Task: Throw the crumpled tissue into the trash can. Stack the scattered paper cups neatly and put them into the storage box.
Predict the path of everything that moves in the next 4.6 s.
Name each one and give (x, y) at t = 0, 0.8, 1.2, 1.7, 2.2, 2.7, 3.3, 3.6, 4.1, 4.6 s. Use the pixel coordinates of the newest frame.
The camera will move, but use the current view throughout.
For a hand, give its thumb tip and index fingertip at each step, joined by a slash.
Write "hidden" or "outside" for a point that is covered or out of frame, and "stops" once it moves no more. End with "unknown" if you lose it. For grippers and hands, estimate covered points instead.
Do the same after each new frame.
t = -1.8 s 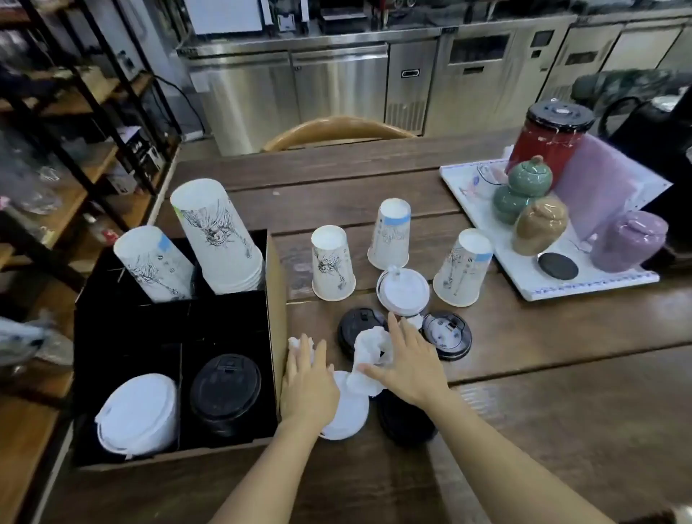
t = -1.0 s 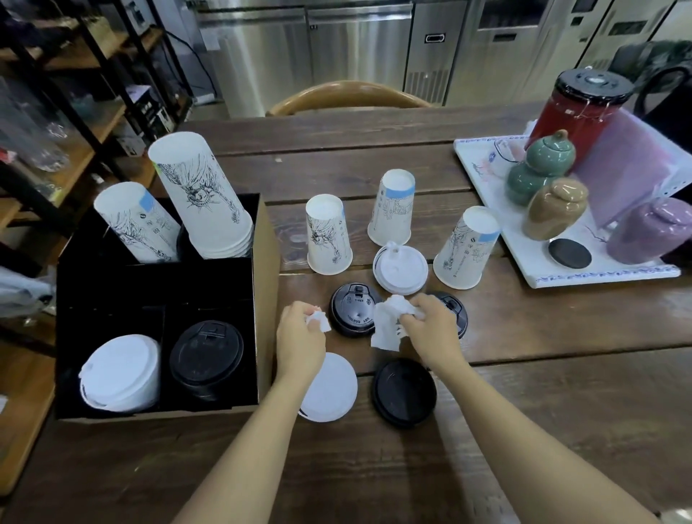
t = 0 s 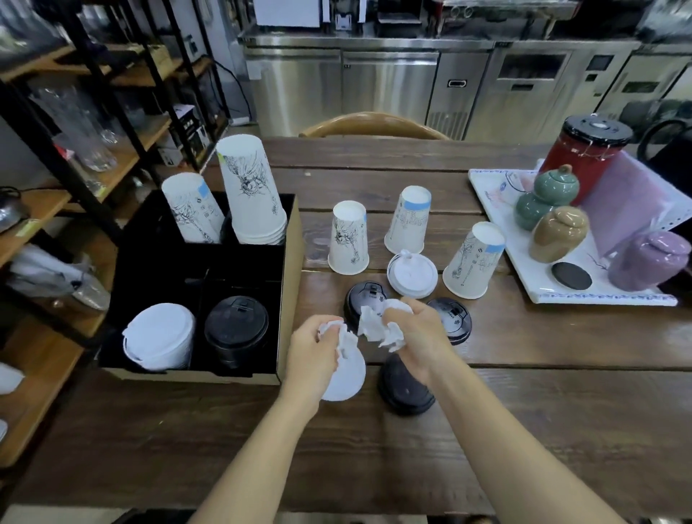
small crumpled white tissue: (341, 338) outside outside outside outside outside hidden hidden hidden hidden
large crumpled white tissue: (381, 324) outside outside outside outside outside hidden hidden hidden hidden
left hand: (333, 323)/(346, 320) outside outside outside outside outside (42, 306)/(36, 250) (285, 230)/(277, 188) (355, 217)/(335, 186) (363, 233)/(336, 206)
right hand: (382, 321)/(388, 319) outside outside outside outside outside (96, 304)/(148, 223) (322, 228)/(352, 169) (376, 221)/(395, 182) (347, 232)/(357, 213)

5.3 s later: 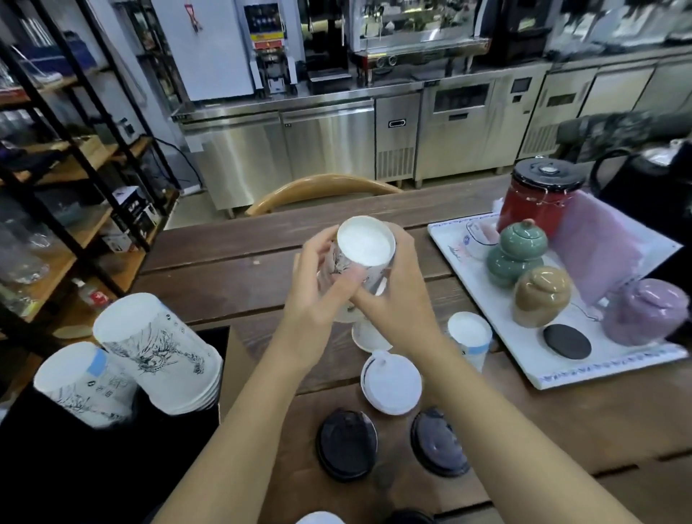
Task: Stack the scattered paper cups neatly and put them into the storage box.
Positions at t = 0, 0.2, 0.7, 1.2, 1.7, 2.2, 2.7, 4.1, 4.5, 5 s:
printed paper cup with green sticker: (358, 265) (442, 255) (504, 306) (494, 313) (476, 351) (469, 359) (461, 313) (366, 300) (329, 252) (135, 204)
left hand: (364, 270)/(352, 227) (451, 248)/(446, 205) (466, 370)/(432, 320) (494, 366)/(438, 335) (417, 357)/(425, 331) (449, 336)/(453, 345) (435, 290)/(444, 300) (341, 278)/(359, 296) (298, 253)/(317, 252) (6, 173)/(133, 169)
right hand: (335, 273)/(369, 222) (422, 254)/(468, 192) (500, 301)/(533, 266) (490, 312)/(517, 273) (474, 352)/(485, 316) (496, 326)/(472, 328) (488, 290)/(455, 295) (382, 289)/(359, 301) (348, 229)/(316, 250) (155, 181)/(124, 193)

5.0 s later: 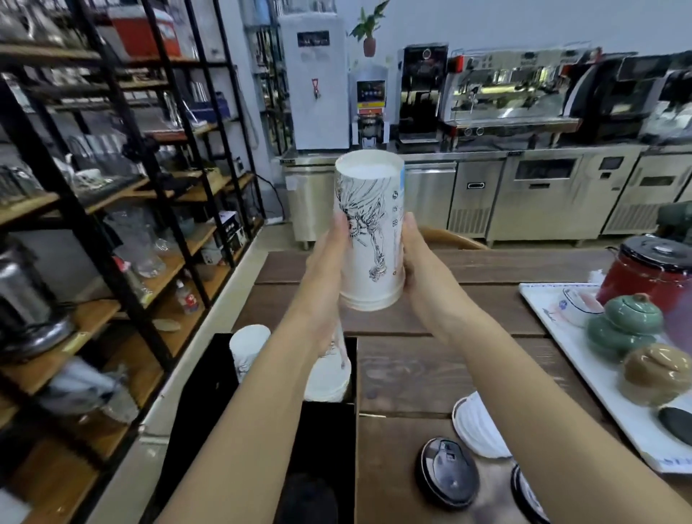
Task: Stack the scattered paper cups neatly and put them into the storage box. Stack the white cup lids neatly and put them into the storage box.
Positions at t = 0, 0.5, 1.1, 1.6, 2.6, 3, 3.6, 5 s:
printed paper cup with green sticker: (370, 230) (217, 251) (241, 309) (258, 351) (254, 356) stops
small stack of white cup lids: (479, 426) (479, 426) (479, 426) (479, 426) (479, 426) (479, 426) (483, 421) (476, 391)
left hand: (347, 204)/(367, 207) (240, 267)/(211, 242) (263, 323)/(244, 299) (276, 380)/(257, 351) (456, 359)/(439, 308) (479, 412)/(447, 392) (471, 415)/(460, 412) (463, 381)/(475, 371)
right hand: (395, 218)/(354, 222) (243, 274)/(235, 255) (257, 323)/(237, 253) (263, 351)/(263, 331) (445, 349)/(480, 305) (497, 419)/(522, 405) (492, 414)/(494, 417) (494, 373)/(481, 376)

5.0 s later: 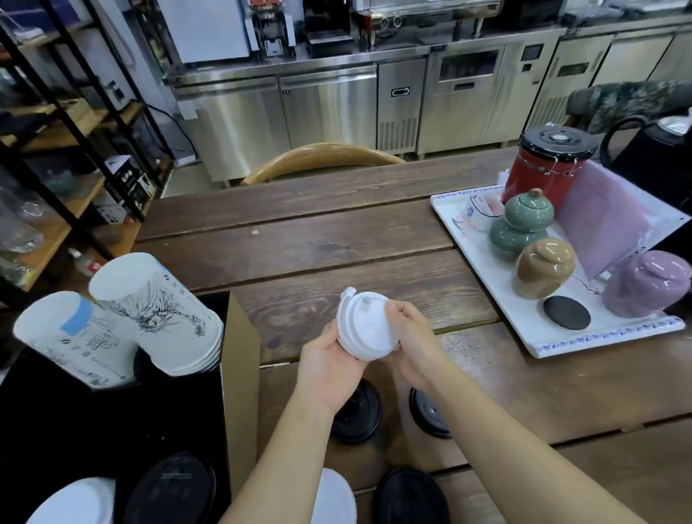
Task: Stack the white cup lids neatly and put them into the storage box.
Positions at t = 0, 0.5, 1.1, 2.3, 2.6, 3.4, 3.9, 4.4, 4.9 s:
small stack of white cup lids: (367, 324) (319, 383) (326, 470) (326, 450) (256, 407) (63, 492) (87, 485) (92, 489) (104, 476)
left hand: (349, 318)/(365, 303) (275, 357)/(319, 352) (319, 493)/(311, 475) (314, 476)/(281, 450) (217, 447)/(207, 410) outside outside outside outside
right hand: (385, 301)/(375, 307) (330, 363)/(328, 355) (320, 457)/(323, 443) (314, 460)/(333, 418) (264, 414)/(263, 414) (24, 507)/(64, 495) (57, 490)/(72, 497) (77, 476)/(39, 509) (51, 484)/(72, 474)

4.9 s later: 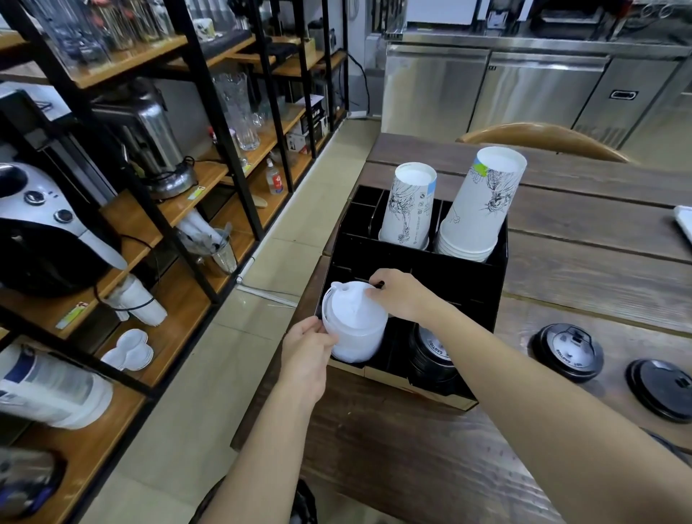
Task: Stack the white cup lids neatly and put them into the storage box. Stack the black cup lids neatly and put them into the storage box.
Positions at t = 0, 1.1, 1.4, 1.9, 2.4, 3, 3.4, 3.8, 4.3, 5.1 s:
black cup lid: (673, 446) (673, 446) (673, 446) (673, 446) (673, 446) (687, 464) outside outside outside (657, 322)
left hand: (336, 341)/(319, 319) (343, 315)/(346, 338) (351, 317)/(339, 333) (409, 266)/(393, 259) (627, 420)/(586, 365) (641, 458)/(607, 428) (682, 384)/(655, 360) (664, 357)/(652, 342) (664, 387)/(629, 359) (613, 311)/(603, 309)
right hand: (370, 288)/(369, 291) (356, 291)/(354, 290) (355, 296)/(361, 298) (415, 259)/(413, 250) (644, 382)/(661, 368) (662, 463)/(686, 478) outside outside (685, 382)/(677, 384) (632, 317)/(628, 319)

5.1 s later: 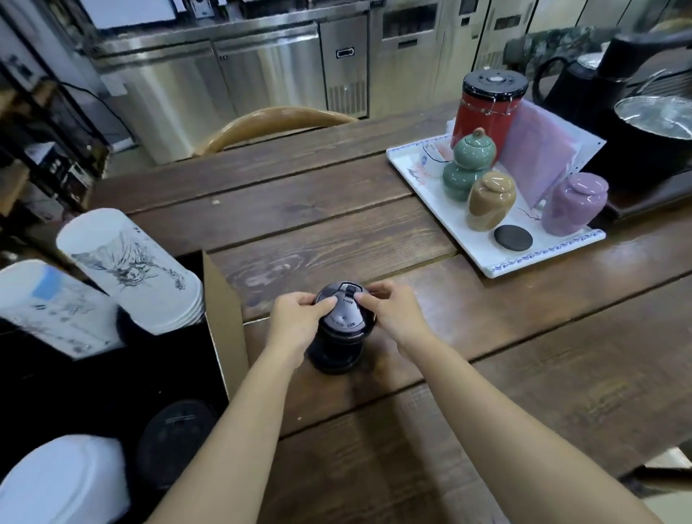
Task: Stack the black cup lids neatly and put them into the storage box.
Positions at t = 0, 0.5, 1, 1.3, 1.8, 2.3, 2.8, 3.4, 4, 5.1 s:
black cup lid: (345, 310) (332, 340) (325, 321) (265, 315) (144, 416) (144, 446) (146, 447) (161, 437) (158, 448) (158, 448)
left hand: (336, 299)/(331, 300) (319, 327)/(312, 331) (318, 320)/(313, 319) (256, 314)/(257, 311) (127, 410)/(136, 403) (125, 439)/(129, 444) (124, 436)/(132, 444) (136, 436)/(138, 423) (68, 333)/(46, 293) outside
right hand: (355, 293)/(360, 291) (339, 322)/(350, 334) (331, 306)/(337, 304) (285, 293)/(288, 295) (161, 380)/(185, 370) (162, 413)/(208, 413) (158, 425)/(191, 398) (180, 416)/(206, 420) (166, 326)/(177, 294) (80, 364)/(42, 317)

